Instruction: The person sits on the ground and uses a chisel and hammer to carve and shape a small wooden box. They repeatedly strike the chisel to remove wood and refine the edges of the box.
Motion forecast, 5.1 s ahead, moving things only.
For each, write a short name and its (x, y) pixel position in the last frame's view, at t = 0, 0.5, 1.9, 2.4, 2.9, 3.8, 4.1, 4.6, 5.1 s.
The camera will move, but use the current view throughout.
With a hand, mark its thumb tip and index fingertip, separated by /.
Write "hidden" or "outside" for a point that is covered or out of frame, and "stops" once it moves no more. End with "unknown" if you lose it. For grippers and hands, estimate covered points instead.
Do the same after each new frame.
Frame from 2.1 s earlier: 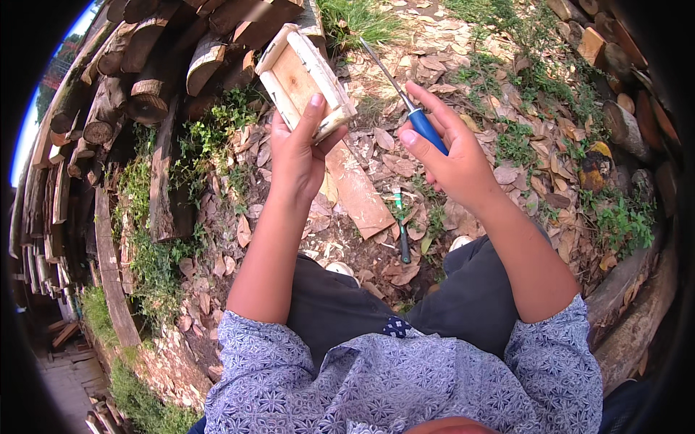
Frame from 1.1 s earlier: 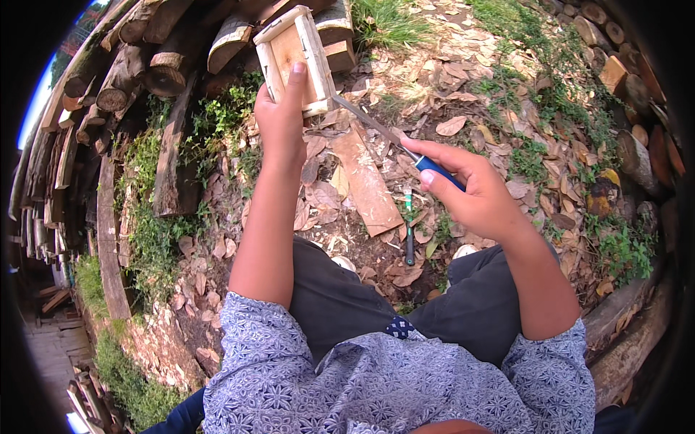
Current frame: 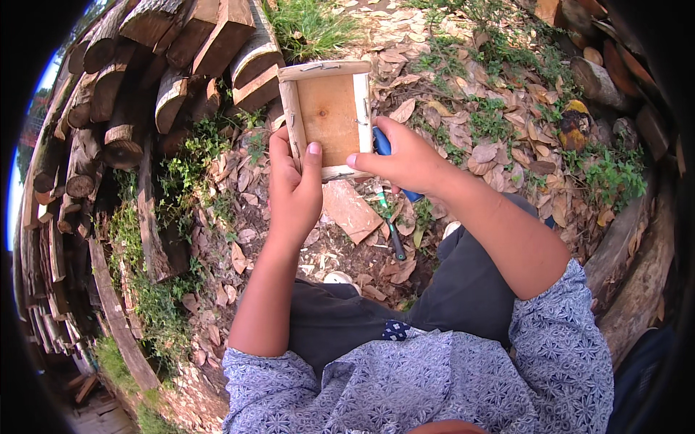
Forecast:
small wooden box: (326, 119) (338, 121) (303, 116) (304, 112) (328, 122) (319, 116) (322, 114) (319, 116) (307, 116)
blue-handled chisel: (381, 141) (410, 201) (377, 158) (376, 141) (390, 113) (394, 114) (390, 117) (389, 116) (417, 86)
left hand: (314, 142)/(305, 123) (322, 137)/(319, 117) (301, 131)/(295, 120) (327, 137)/(291, 114) (314, 134)/(328, 132) (344, 141)/(296, 113) (345, 145)/(296, 112) (347, 148)/(300, 116) (314, 124)/(318, 118)
right hand: (350, 162)/(362, 139) (356, 157)/(350, 150) (357, 130)/(358, 149) (357, 149)/(361, 146) (364, 123)/(371, 119) (371, 141)/(378, 118) (371, 140)/(371, 122) (370, 143)/(368, 123) (387, 92)/(392, 81)

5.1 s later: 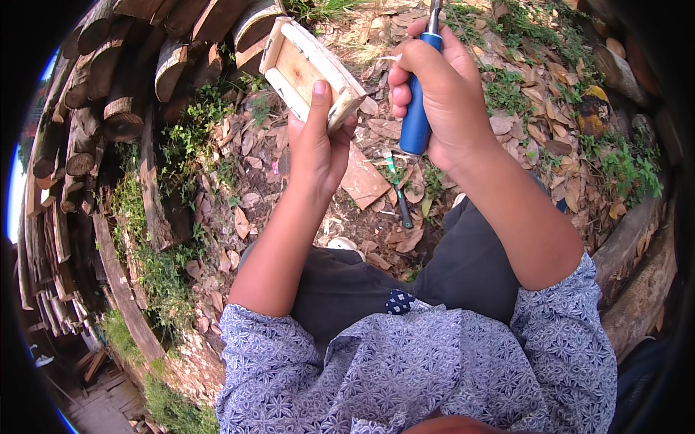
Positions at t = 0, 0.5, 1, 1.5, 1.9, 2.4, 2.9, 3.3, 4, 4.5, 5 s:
small wooden box: (308, 74) (294, 70) (336, 84) (346, 96) (346, 97) (331, 151) (347, 169) (346, 166) (344, 169) (339, 167) (345, 169)
blue-handled chisel: (431, 41) (411, 63) (395, 78) (395, 79) (390, 85) (389, 108) (398, 152) (395, 194) (391, 191) (390, 178) (381, 181)
left hand: (315, 81)/(321, 76) (289, 82)/(308, 79) (319, 88)/(334, 89) (330, 90)/(339, 83) (375, 110)/(348, 85) (356, 174)/(338, 148) (377, 193)/(350, 168) (379, 188)/(350, 168) (376, 190)/(347, 167) (363, 179)/(341, 167) (362, 178)/(348, 176)
right hand: (396, 46)/(402, 36) (373, 77)/(385, 72) (362, 94)/(373, 88) (371, 95)/(377, 93) (371, 103)/(375, 99) (384, 123)/(380, 105) (397, 159)/(390, 148) (394, 198)/(391, 194) (387, 192)/(384, 188) (386, 178)/(384, 168) (372, 168)/(373, 156)

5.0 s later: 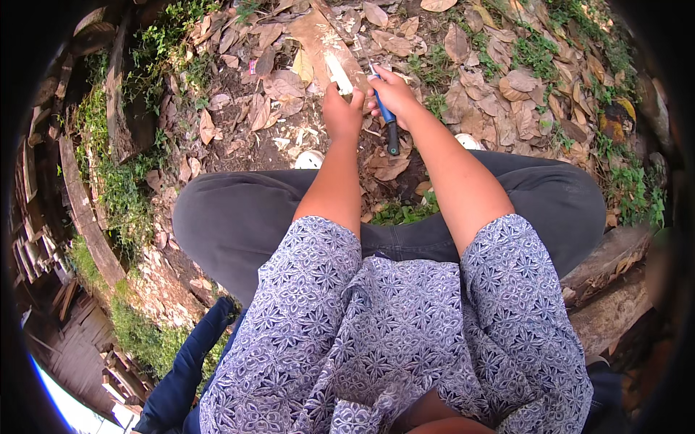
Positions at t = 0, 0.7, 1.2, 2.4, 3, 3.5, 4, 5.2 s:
small wooden box: (338, 74) (336, 73) (346, 62) (336, 62) (336, 66) (342, 64) (343, 68) (364, 61)
blue-handled chisel: (378, 95) (370, 82) (391, 92) (373, 88) (370, 76) (377, 83) (365, 73) (386, 72)
left hand: (356, 88)/(339, 83) (355, 93)/(336, 72) (365, 88)/(347, 70) (355, 83)/(340, 71) (358, 84)/(341, 72) (361, 88)/(342, 71) (363, 86)/(346, 70) (381, 86)/(364, 69)
right hand: (370, 79)/(375, 67) (370, 86)/(363, 70) (391, 99)/(381, 83) (385, 106)/(373, 93) (377, 86)/(367, 70) (390, 95)/(372, 80) (377, 83)/(372, 67) (391, 87)/(382, 70)

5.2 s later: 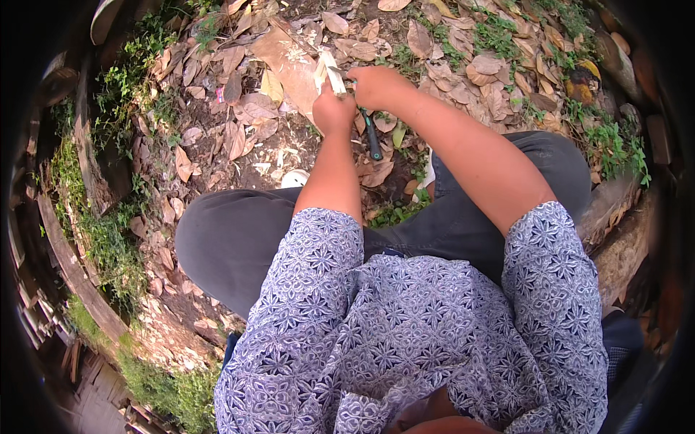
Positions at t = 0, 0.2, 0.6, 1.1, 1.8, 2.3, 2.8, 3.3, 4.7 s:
blue-handled chisel: (354, 80) (348, 70) (378, 80) (360, 78) (374, 80) (355, 71) (371, 76) (380, 84) (365, 71)
right hand: (362, 94)/(350, 78) (354, 76)/(347, 64) (375, 88)/(367, 80) (363, 84)/(358, 74) (374, 90)/(363, 80) (361, 81)/(351, 69) (374, 82)/(366, 72) (386, 89)/(372, 80) (365, 79)/(355, 69)

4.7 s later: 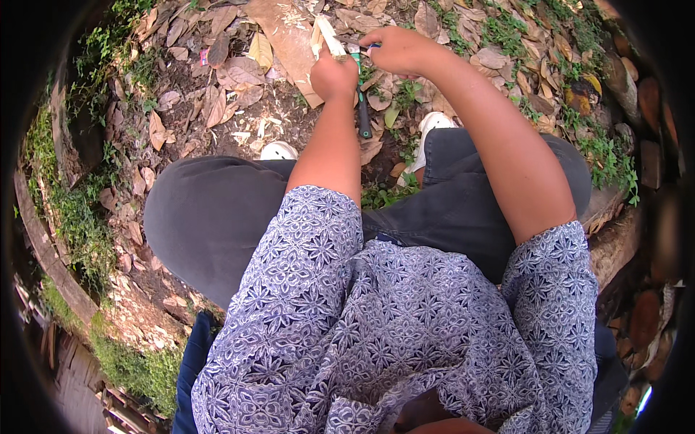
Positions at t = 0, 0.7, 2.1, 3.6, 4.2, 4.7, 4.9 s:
small wooden box: (326, 37) (327, 38) (321, 40) outside outside outside outside
blue-handled chisel: (371, 44) (378, 53) (358, 48) outside hidden hidden hidden
left hand: (351, 60)/(330, 46) (348, 58)/(329, 48) (340, 55)/(329, 56) outside outside outside outside
right hand: (371, 53)/(360, 41) (378, 54)/(370, 45) (363, 56)/(358, 52) outside unknown

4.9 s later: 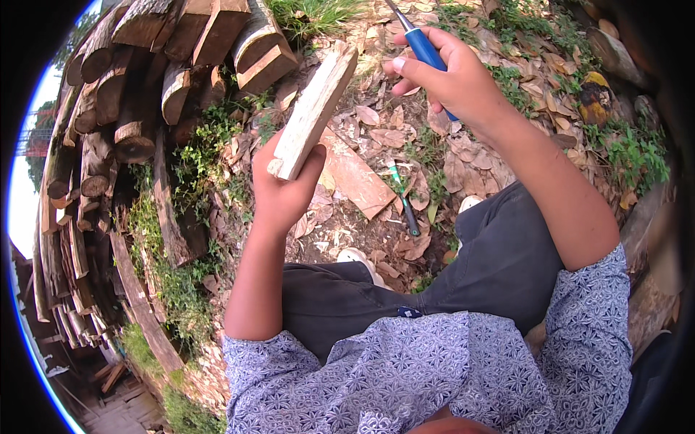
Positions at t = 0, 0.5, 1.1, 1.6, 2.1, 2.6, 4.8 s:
small wooden box: (314, 111) (346, 116) (341, 122) (322, 109) (359, 109) (370, 139) (397, 129)
blue-handled chisel: (412, 30) (409, 26) (451, 18) (406, 38) (429, 30) (412, 44) (430, 98)
left hand: (320, 150)/(316, 129) (334, 159)/(343, 112) (334, 163)/(336, 118) (318, 139)/(330, 103) (339, 153)/(351, 99) (375, 160)/(310, 95) unknown
right hand: (393, 67)/(397, 42) (392, 69)/(393, 33) (433, 39)/(443, 25) (389, 63)/(392, 52) (406, 68)/(410, 45) (402, 82)/(402, 59) (388, 96)/(385, 82)

